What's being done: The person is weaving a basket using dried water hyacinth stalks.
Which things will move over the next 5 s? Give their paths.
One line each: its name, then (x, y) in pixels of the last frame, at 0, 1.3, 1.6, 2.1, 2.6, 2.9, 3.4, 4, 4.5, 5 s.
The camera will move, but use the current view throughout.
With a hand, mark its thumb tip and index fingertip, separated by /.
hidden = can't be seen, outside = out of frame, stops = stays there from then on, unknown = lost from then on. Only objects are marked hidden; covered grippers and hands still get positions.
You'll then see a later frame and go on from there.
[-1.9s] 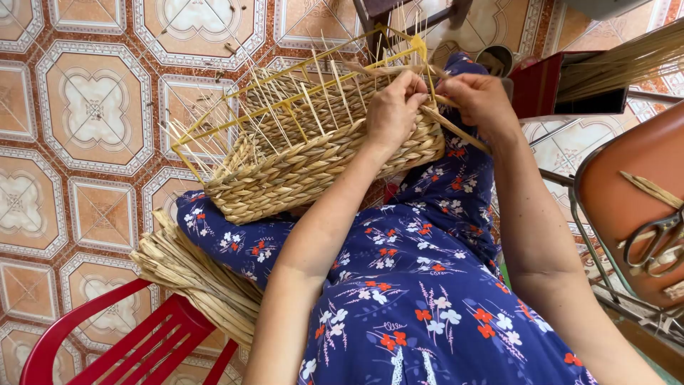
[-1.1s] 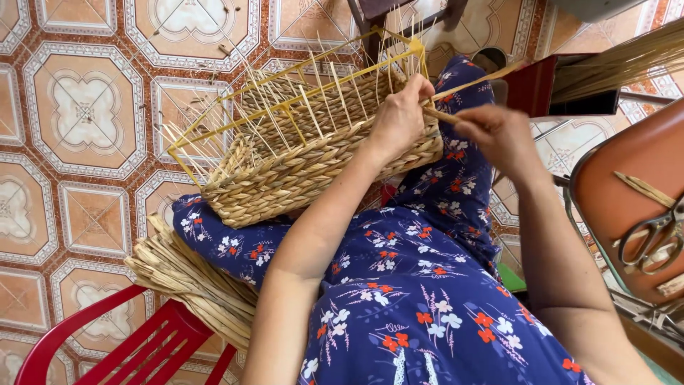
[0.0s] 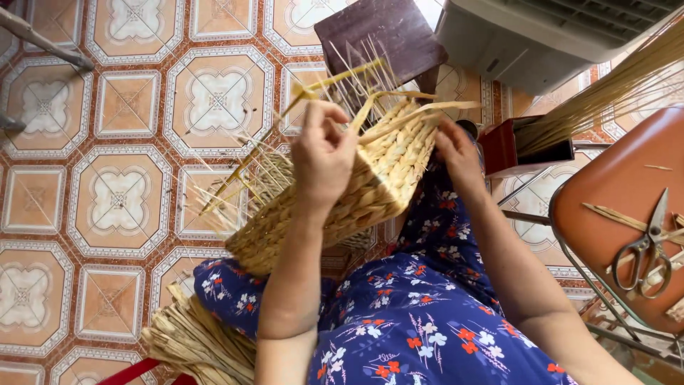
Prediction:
woven basket with yellow wire frame: (326, 176) (296, 229) (294, 232) (278, 245) (287, 237) (287, 232) (284, 231) (284, 230) (299, 220) (295, 228)
left hand: (348, 126)/(348, 127) (242, 273)/(234, 274) (238, 281)/(234, 277) (251, 272)/(249, 259) (238, 270)/(241, 263) (248, 262)/(246, 259) (256, 245)/(258, 245) (228, 264)/(227, 257) (271, 243)/(264, 246) (263, 246)/(261, 244)
right hand: (440, 136)/(441, 120) (286, 268)/(265, 258) (248, 259)/(248, 254) (263, 291)/(246, 266) (293, 307)/(277, 313) (274, 246)/(253, 236) (256, 282)/(239, 268) (301, 281)/(299, 261) (258, 280)/(249, 278) (285, 248)/(278, 247)

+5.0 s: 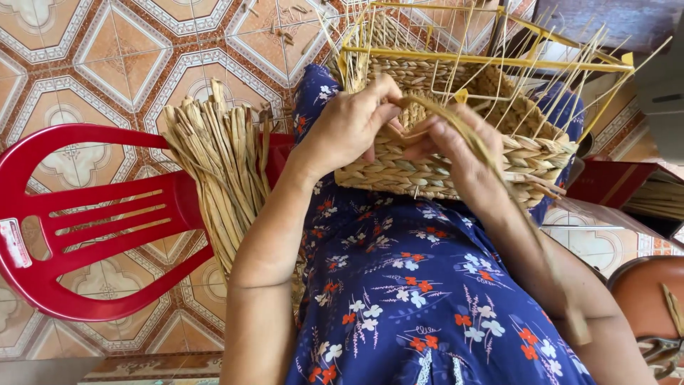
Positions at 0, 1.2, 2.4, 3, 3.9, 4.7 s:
left hand: (396, 108)/(395, 104) (381, 90)/(387, 87) (410, 102)/(408, 100) (421, 106)/(415, 107) (420, 103)/(418, 104) (245, 142)/(228, 143)
right hand: (438, 125)/(424, 120) (496, 168)/(489, 135) (444, 131)/(427, 118) (426, 144)/(416, 126) (491, 153)/(516, 154) (544, 158)/(540, 155)

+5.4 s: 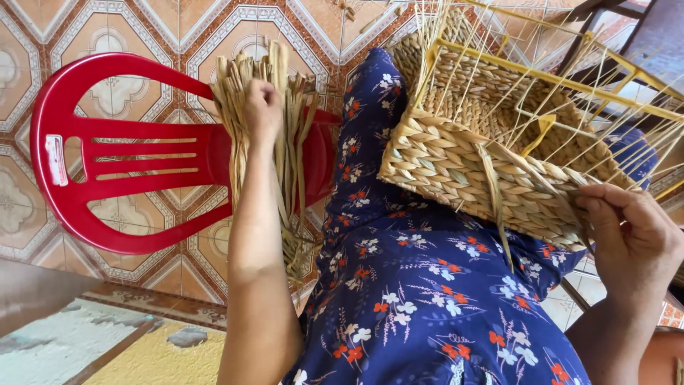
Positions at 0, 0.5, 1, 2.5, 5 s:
dried water hyacinth stalk: (267, 139) (330, 115) (572, 21) (650, 119) hidden
right hand: (597, 196)/(592, 194) (598, 188)/(594, 185) (629, 196)/outside (625, 176)/(622, 165) unknown

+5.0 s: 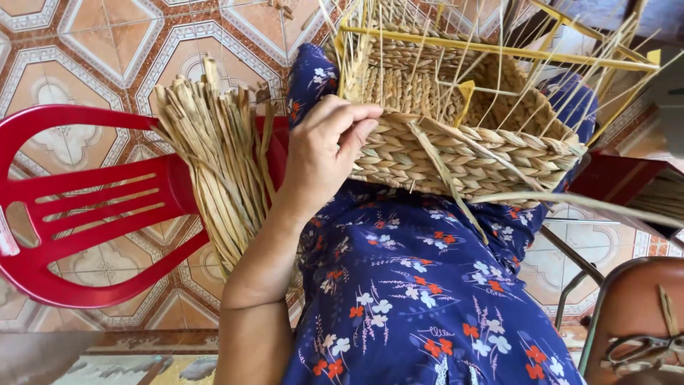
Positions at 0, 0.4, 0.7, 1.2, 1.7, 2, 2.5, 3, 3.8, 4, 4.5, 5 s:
woven basket with yellow wire frame: (465, 112) (461, 110) (459, 107) (456, 105) stops
long pale dried water hyacinth stalk: hidden (653, 265) (613, 208) (601, 204) (557, 210) (498, 167) (463, 160) (495, 207) (545, 134) (580, 104) (610, 67) (564, 209)
left hand: (384, 126)/(386, 112) (432, 118)/(433, 103) (415, 127)/(413, 121) (425, 125)/(420, 118) (426, 110)/(424, 103) (445, 121)/(440, 115) (432, 110)/(431, 108) (444, 122)/(452, 118) (461, 137)/(466, 121) (461, 135)/(460, 123) (456, 147)/(448, 121) (452, 123)/(448, 124)

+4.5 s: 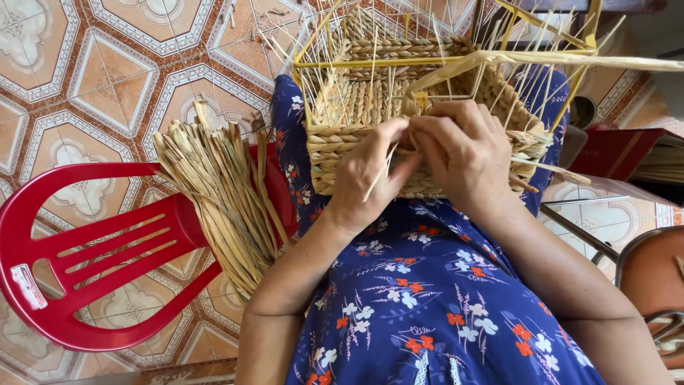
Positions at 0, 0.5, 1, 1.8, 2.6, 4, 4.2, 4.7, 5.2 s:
long pale dried water hyacinth stalk: (545, 59) (539, 197) (306, 243) (312, 129) (309, 119) (559, 157) (556, 162) (518, 147) (491, 142)
left hand: (420, 154)/(406, 131) (418, 130)/(415, 130) (420, 132)/(418, 121) (410, 120)/(408, 112) (394, 118)/(394, 112) (367, 130)/(372, 115) (410, 136)/(429, 124) (425, 151)/(444, 129) (430, 134)/(426, 120)
right hand: (421, 134)/(420, 120) (444, 119)/(432, 103) (479, 104)/(468, 90) (484, 123)/(473, 119) (480, 146)/(473, 136) (643, 181)/(640, 176) (511, 209)/(516, 172) (560, 189)/(548, 183) (452, 139)/(461, 133)

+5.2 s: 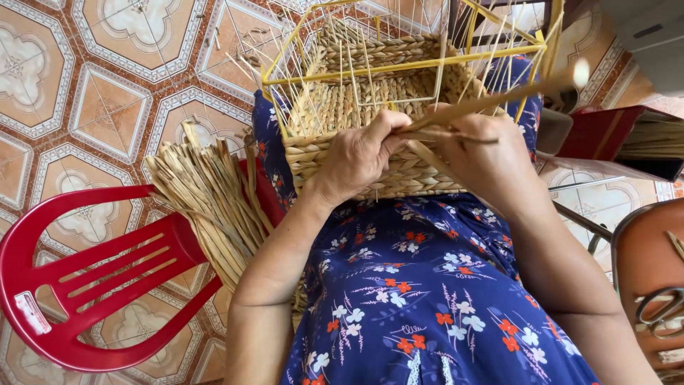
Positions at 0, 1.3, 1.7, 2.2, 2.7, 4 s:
long pale dried water hyacinth stalk: (470, 137) (499, 135) (490, 139) (450, 149) (478, 158) (494, 139)
left hand: (408, 135)/(402, 121) (421, 133)/(427, 120) (416, 120)/(421, 109) (427, 124)/(418, 122) (414, 130)/(412, 125) (436, 129)/(436, 120)
right hand: (432, 137)/(441, 130) (452, 150)/(472, 134) (433, 186)/(443, 170) (457, 137)/(452, 120) (441, 128)/(445, 118) (472, 162)/(474, 150)

